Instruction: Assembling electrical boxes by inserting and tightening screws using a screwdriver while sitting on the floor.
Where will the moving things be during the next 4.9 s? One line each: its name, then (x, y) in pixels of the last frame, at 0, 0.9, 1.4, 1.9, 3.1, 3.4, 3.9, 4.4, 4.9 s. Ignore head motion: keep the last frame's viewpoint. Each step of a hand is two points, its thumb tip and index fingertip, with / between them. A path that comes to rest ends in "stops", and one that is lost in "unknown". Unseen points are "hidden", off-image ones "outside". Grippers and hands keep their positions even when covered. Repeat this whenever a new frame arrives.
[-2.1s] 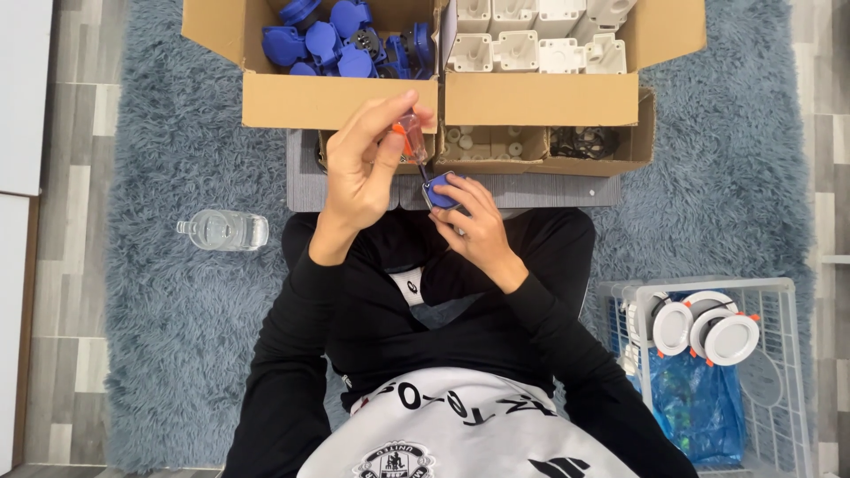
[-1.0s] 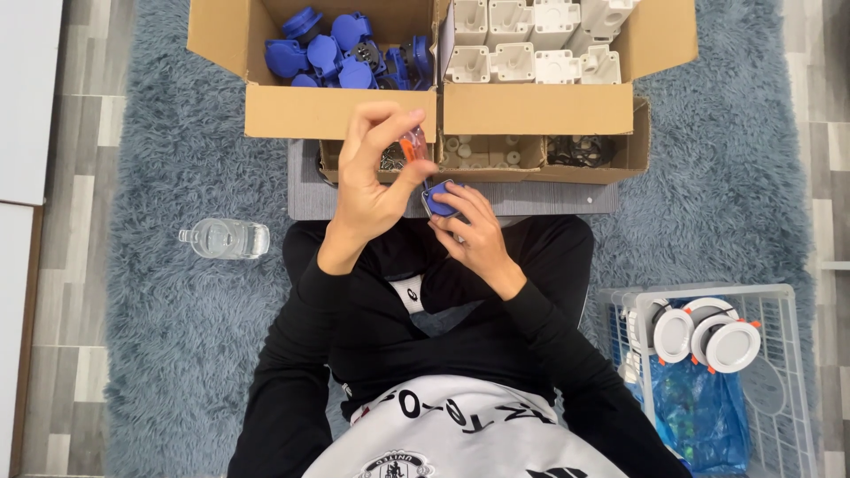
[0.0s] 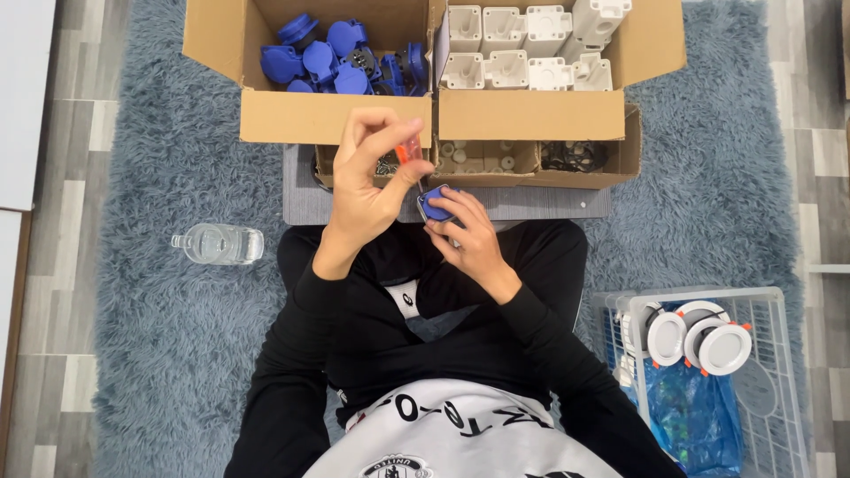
left hand: (429, 163)/(421, 118) (438, 169)/(422, 118) (431, 160)/(426, 118) (420, 154)/(425, 112) (432, 159)/(418, 112) (425, 164)/(427, 120) (408, 155)/(420, 113) (436, 159)/(433, 112) (436, 156)/(433, 109)

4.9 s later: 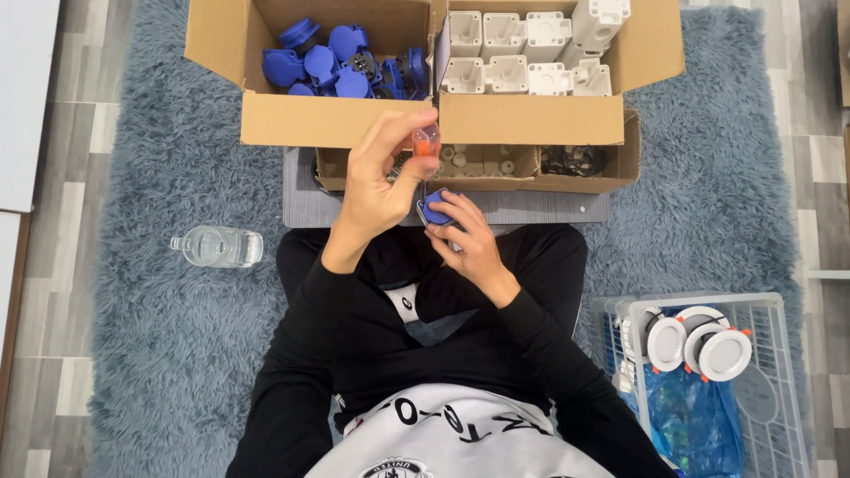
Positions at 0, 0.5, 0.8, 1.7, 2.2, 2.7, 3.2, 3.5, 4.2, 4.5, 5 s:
orange-handled screwdriver: (425, 151) (423, 153) (422, 160) (412, 185) (460, 324) (428, 336) (401, 346) stops
white electrical box with blue socket cap: (436, 208) (436, 210) (435, 209) (439, 208) (444, 210) (450, 234) (457, 291) stops
left hand: (437, 160)/(434, 114) (433, 162)/(440, 120) (437, 171)/(433, 124) (432, 196)/(411, 145) (460, 329)/(471, 320) (463, 350)/(465, 348) (425, 285)/(443, 270) (442, 292)/(446, 265) (447, 303)/(448, 273) stops
right hand: (426, 228)/(428, 229) (426, 228)/(429, 228) (426, 228)/(428, 228) (428, 228)/(431, 227) (431, 229)/(452, 201) (438, 251)/(467, 215) (454, 311)/(476, 268) (453, 313)/(468, 270) (453, 306)/(459, 265) stops

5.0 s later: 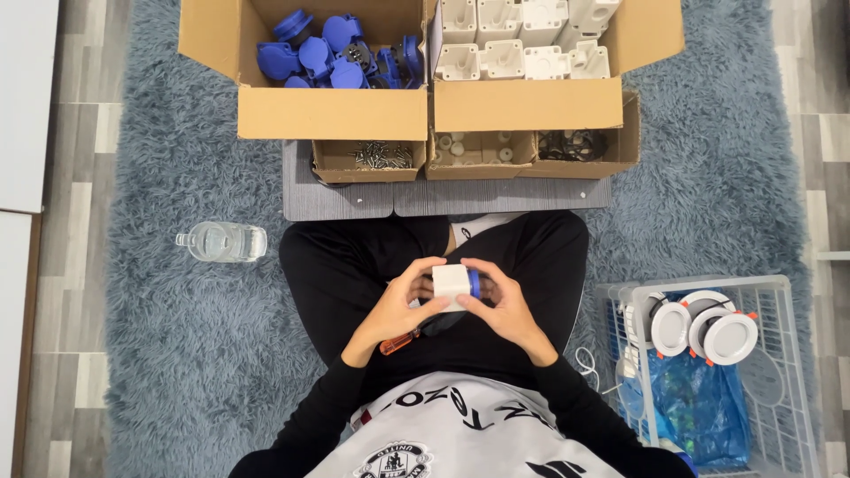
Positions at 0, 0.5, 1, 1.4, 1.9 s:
left hand: (447, 304)/(445, 263) (449, 301)/(449, 268) (447, 303)/(439, 255) (434, 285)/(445, 268) (451, 314)/(446, 262)

